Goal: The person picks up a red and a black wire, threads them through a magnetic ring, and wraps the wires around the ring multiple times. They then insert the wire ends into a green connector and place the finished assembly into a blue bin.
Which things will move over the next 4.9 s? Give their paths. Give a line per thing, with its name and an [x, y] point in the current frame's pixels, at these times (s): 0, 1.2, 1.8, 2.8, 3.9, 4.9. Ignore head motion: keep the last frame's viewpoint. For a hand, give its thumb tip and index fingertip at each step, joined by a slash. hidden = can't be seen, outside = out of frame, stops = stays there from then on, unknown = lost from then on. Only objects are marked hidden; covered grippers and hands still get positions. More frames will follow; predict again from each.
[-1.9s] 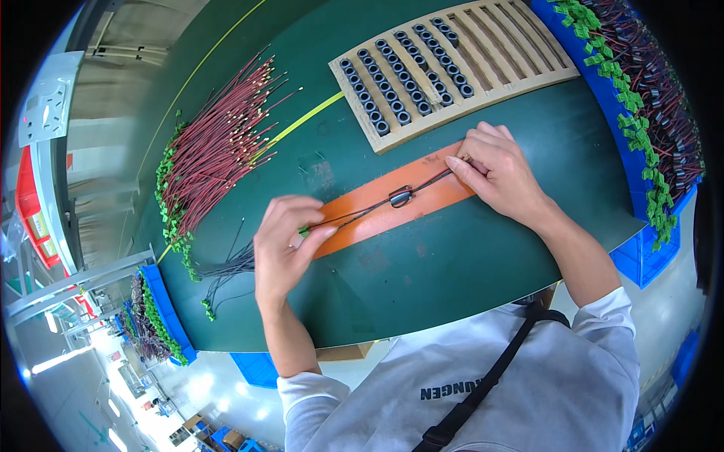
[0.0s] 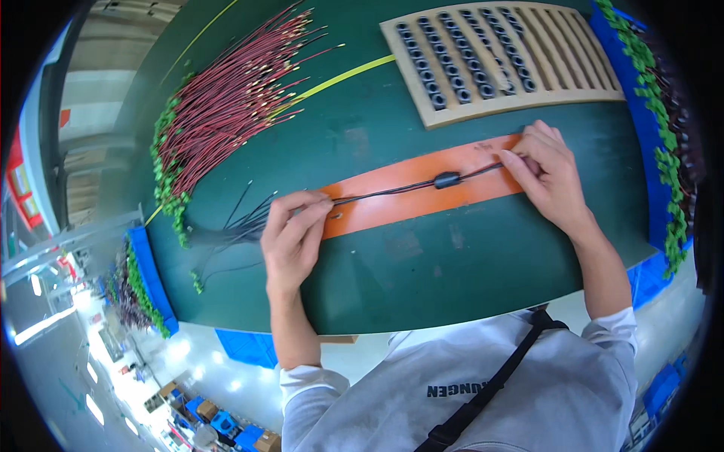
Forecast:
red and black wire assembly with magnetic ring and green connectors: [447, 180] [406, 171] [431, 177] [434, 172] [441, 178] [424, 177]
left hand: [322, 214]/[321, 205] [288, 224]/[292, 212] [299, 221]/[296, 205] [422, 193]/[414, 159] [465, 158]/[469, 148] [436, 190]/[435, 160]
right hand: [502, 155]/[513, 161] [471, 153]/[485, 152] [491, 154]/[504, 156] [498, 156]/[515, 163] [494, 158]/[508, 165] [475, 156]/[470, 99]

